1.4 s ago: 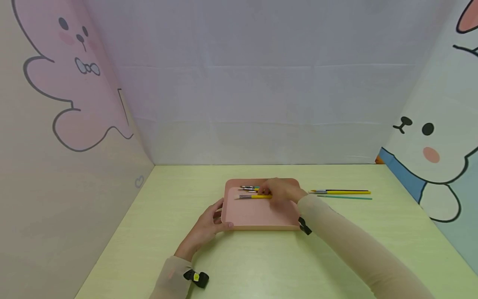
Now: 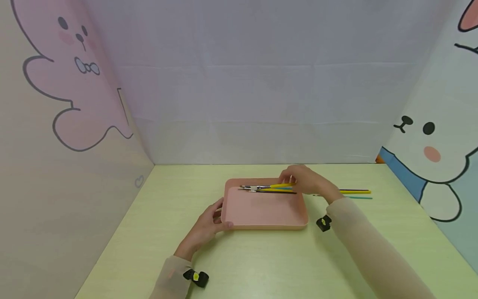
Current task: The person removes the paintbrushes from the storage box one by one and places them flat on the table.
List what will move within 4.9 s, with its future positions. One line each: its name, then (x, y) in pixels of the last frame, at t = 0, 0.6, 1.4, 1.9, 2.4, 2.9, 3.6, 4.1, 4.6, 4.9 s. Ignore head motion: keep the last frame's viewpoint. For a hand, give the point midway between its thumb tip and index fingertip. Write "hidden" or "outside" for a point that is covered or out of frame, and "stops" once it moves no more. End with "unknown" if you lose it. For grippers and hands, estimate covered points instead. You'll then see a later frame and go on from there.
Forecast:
yellow flat paintbrush: (279, 186) (311, 184) (332, 187) (340, 192) stops
right hand: (285, 186) (317, 185) (337, 189) (345, 194) (345, 198) (345, 198) (344, 192) (326, 185) (310, 186) (299, 191)

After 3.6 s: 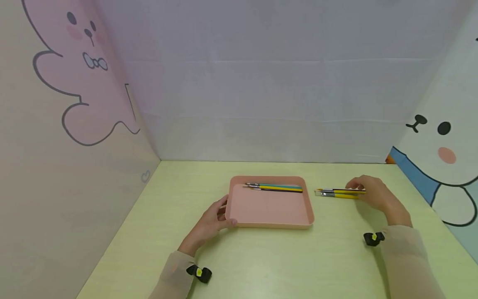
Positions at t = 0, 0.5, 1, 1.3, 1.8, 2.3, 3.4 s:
right hand: (351, 192) (333, 185) (316, 186) (305, 190) (290, 191) (279, 191) (276, 197)

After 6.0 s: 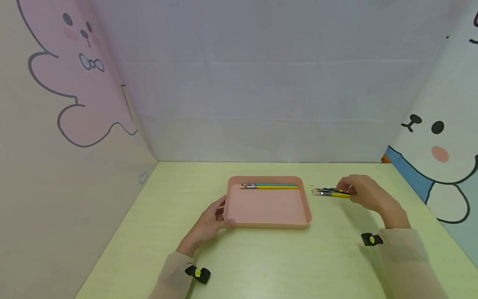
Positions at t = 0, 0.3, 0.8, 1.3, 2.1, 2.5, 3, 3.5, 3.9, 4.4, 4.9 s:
thin black paintbrush: (335, 189) (340, 194) (342, 199) stops
right hand: (343, 194) (346, 197) (348, 201) (348, 200) (348, 195) (333, 188) (305, 180) (280, 180) (269, 185) (267, 189) (267, 191)

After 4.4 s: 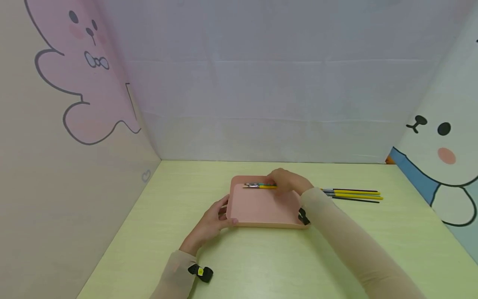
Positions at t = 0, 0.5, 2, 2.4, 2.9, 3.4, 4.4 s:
yellow paintbrush: (271, 188) (273, 191) (305, 180) (332, 187) (348, 194) (349, 199) (349, 198)
right hand: (270, 189) (271, 190) (309, 180) (337, 188) (355, 196) (351, 200) (349, 198)

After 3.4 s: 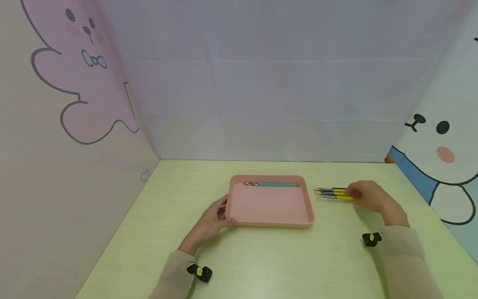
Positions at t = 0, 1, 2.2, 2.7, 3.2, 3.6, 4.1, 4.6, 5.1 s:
right hand: (350, 199) (348, 197) (314, 191) (290, 185) (276, 184) (273, 185) (275, 189) (274, 190) (276, 193)

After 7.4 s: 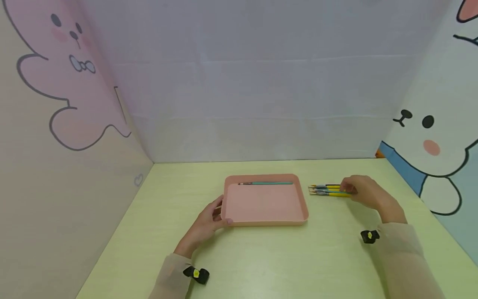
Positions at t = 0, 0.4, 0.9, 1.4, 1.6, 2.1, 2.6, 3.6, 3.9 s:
teal paintbrush: (336, 188) (340, 196) stops
right hand: (345, 195) (347, 197) (347, 198) (344, 195) (345, 195) (335, 192) (316, 187) (270, 184) (267, 186)

